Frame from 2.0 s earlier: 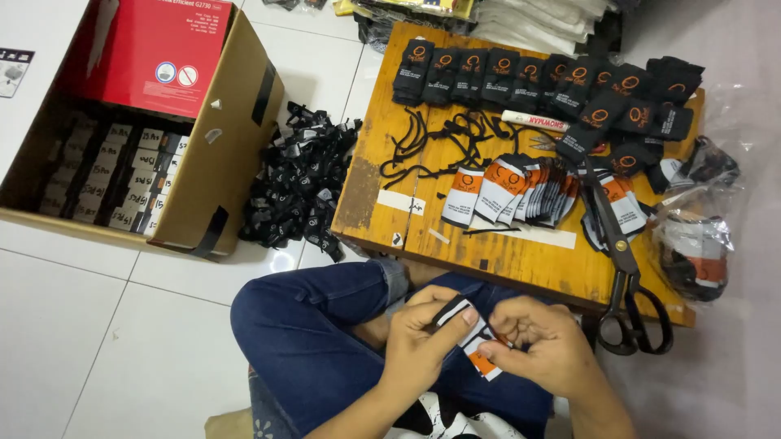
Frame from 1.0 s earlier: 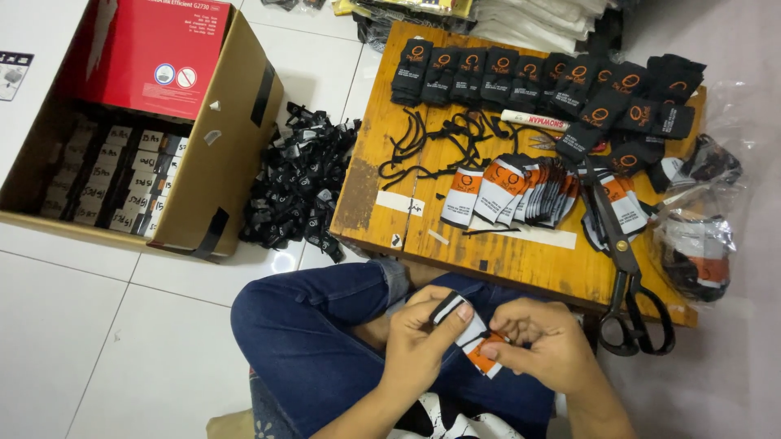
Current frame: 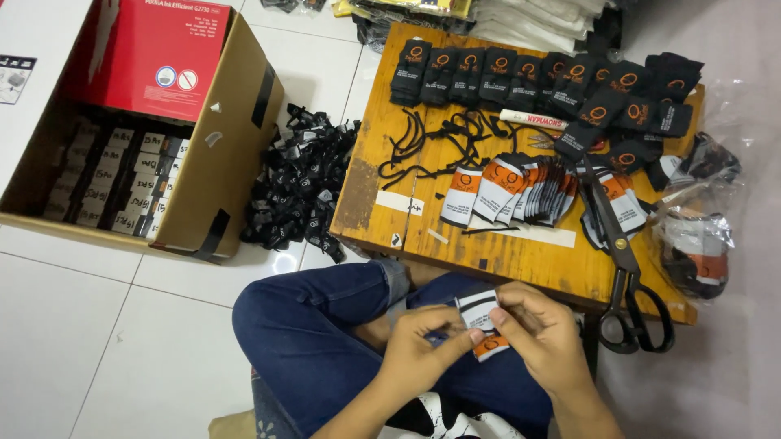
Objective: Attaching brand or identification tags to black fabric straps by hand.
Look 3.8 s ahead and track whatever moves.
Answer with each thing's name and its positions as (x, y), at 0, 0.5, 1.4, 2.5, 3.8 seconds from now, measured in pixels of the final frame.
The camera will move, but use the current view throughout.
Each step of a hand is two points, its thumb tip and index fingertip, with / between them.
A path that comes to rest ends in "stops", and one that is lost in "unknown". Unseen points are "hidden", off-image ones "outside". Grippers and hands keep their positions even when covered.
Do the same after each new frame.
small bundle of black woven brand labels: (483, 324) (468, 332) (460, 334) (438, 317) (455, 351)
left hand: (481, 333)/(471, 341) (446, 298)/(474, 305) (436, 308)/(483, 349) (447, 295)/(462, 297) (470, 356)/(492, 316)
right hand: (492, 312)/(485, 308) (475, 320)/(470, 294) (475, 320)/(475, 322) (456, 346)/(445, 339) (461, 347)/(457, 333)

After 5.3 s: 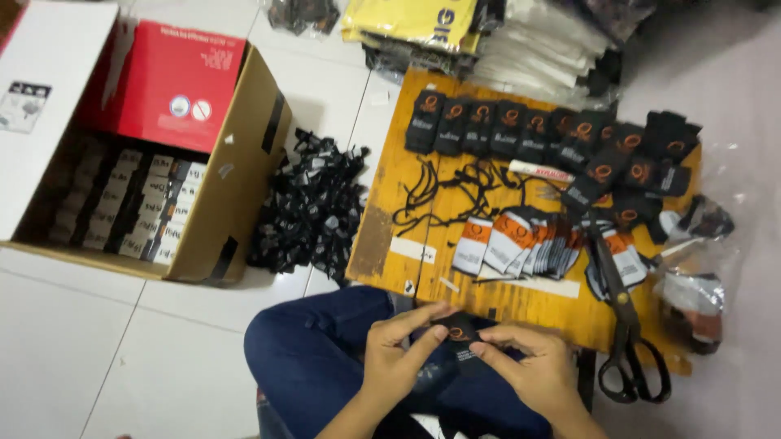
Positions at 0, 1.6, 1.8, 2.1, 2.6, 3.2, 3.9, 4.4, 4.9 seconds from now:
small bundle of black woven brand labels: (460, 341) (520, 149) stops
stack of black labels with orange logo: hidden hidden hidden (510, 293) (460, 338) (412, 318) (411, 328) (394, 339) (411, 340)
left hand: (446, 330)/(448, 304) outside (338, 438)/outside (434, 395)/(433, 397) (464, 349)/(460, 346) (417, 319)/(422, 317) (398, 326)/(416, 318) (383, 331)/(403, 332) (410, 341)/(415, 343)
right hand: (477, 344)/(479, 338) (513, 268)/(510, 260) (527, 270)/(521, 269) (546, 291)/(539, 283) (484, 330)/(475, 306) (507, 282)/(500, 252) (454, 334)/(460, 278) (448, 337)/(441, 327) (435, 349)/(440, 352)

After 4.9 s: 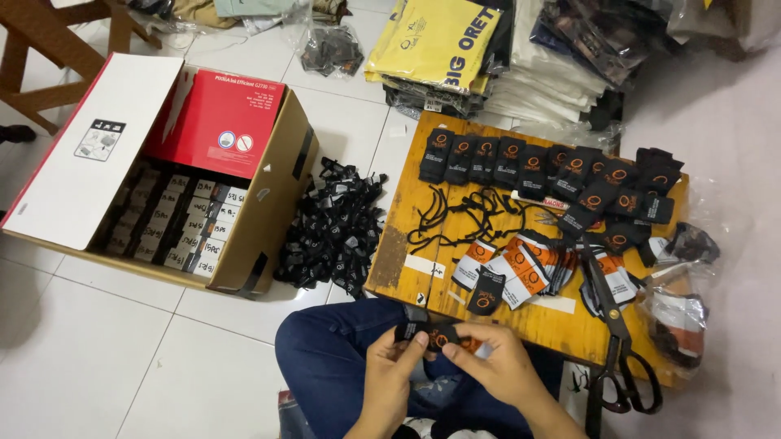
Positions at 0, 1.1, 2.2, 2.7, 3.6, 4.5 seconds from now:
stack of black labels with orange logo: (426, 334) (435, 343) (436, 336) (426, 333) (416, 340) (441, 352)
black woven label with orange logo: (487, 291) (487, 291) (487, 291) (487, 291) (489, 315) (457, 357)
left hand: (425, 334)/(429, 337) (433, 333)/(451, 321) (435, 344)/(456, 323) (404, 323)/(428, 309) (413, 326)/(426, 312) (447, 342)/(453, 336)
right hand: (447, 343)/(451, 347) (475, 339)/(488, 301) (441, 351)/(439, 337) (438, 366)/(432, 350) (493, 323)/(477, 320) (456, 356)/(461, 323)

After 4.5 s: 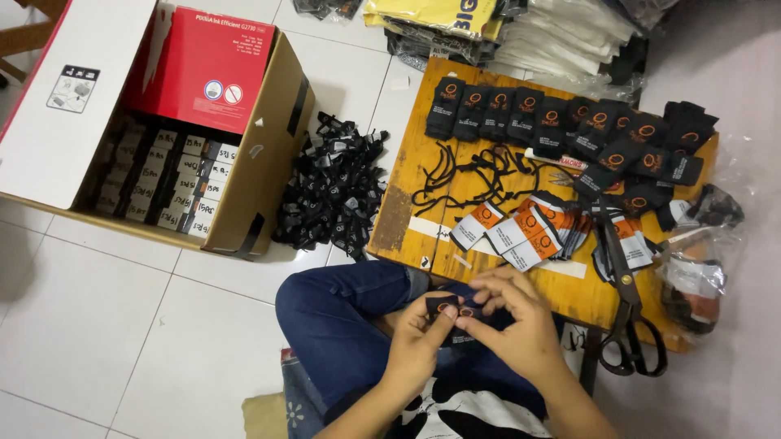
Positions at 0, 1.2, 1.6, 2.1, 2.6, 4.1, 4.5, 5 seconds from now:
stack of black labels with orange logo: (447, 317) (457, 318) (455, 322) (430, 305) (417, 309) (435, 300) (434, 300) (427, 301)
left hand: (453, 307)/(460, 300) (444, 304)/(459, 290) (443, 305)/(458, 289) (417, 289)/(438, 278) (403, 290)/(426, 287) (416, 294)/(437, 285) (415, 293)/(434, 283) (405, 288)/(432, 280)
right hand: (462, 320)/(468, 287) (459, 295)/(464, 296) (453, 300)/(458, 298) (450, 315)/(459, 280) (453, 280)/(453, 256) (442, 319)/(435, 295) (444, 323)/(432, 288) (436, 325)/(425, 307)

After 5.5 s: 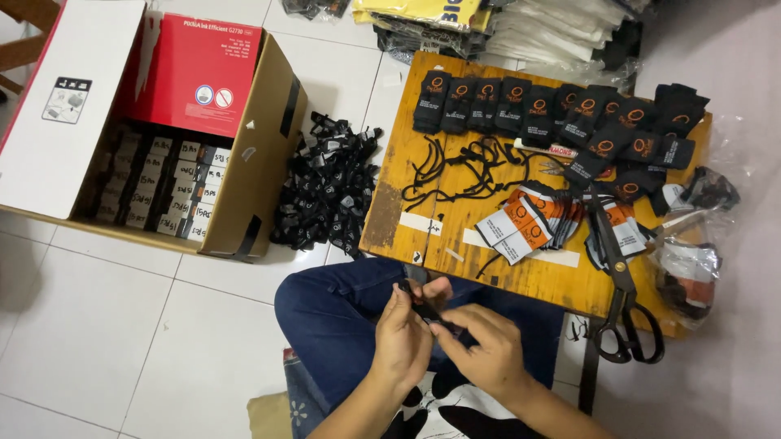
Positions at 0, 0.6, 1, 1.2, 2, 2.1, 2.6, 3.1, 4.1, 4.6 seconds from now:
stack of black labels with orange logo: (423, 306) (427, 311) (421, 307) (415, 303) (425, 309) (428, 312) (438, 309) (439, 300) (422, 292) (418, 304)
white and orange woven label: (500, 223) (500, 223) (500, 223) (500, 223) (500, 223) (501, 221) (459, 305) hidden hidden hidden
left hand: (397, 285)/(419, 297) (421, 313)/(428, 273) (414, 282)/(433, 285) (409, 275)/(420, 274) (425, 282)/(442, 286) (426, 281)/(445, 289) (412, 280)/(455, 277) (406, 282)/(452, 282) (399, 274)/(435, 280) (410, 275)/(435, 266)
right hand: (435, 324)/(442, 319) (443, 326)/(442, 320) (437, 322)/(441, 323) (439, 342)/(453, 304) (518, 250)/(536, 256) (520, 250)/(535, 258) (472, 318)/(470, 300) (437, 325)/(433, 315) (431, 337)/(418, 324) (537, 243)/(507, 235)

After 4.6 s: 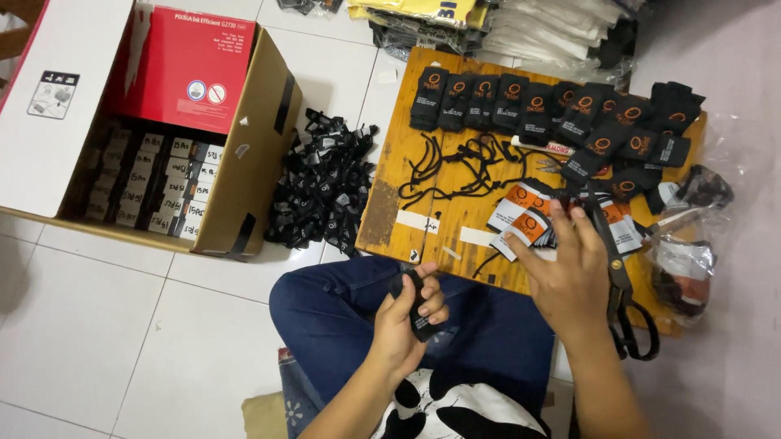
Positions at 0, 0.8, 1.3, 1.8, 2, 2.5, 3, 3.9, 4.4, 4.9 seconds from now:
stack of black labels with orange logo: (417, 305) (430, 312) (433, 309) (432, 314) (438, 318) (452, 331) (456, 334) (418, 317) (427, 314) (431, 313)
left hand: (409, 275)/(435, 266) (443, 323)/(452, 277) (408, 292)/(446, 278) (393, 282)/(453, 279) (410, 281)/(459, 304) (420, 288)/(473, 295) (437, 298)/(476, 290) (412, 284)/(432, 278) (425, 282)/(443, 281) (420, 278)/(443, 279)
right hand: (537, 243)/(507, 234) (444, 313)/(446, 300) (438, 329)/(445, 296) (470, 329)/(473, 288) (463, 347)/(449, 282) (447, 315)/(455, 271) (456, 317)/(455, 254) (514, 233)/(500, 221) (522, 241)/(520, 233) (529, 258)/(541, 256)

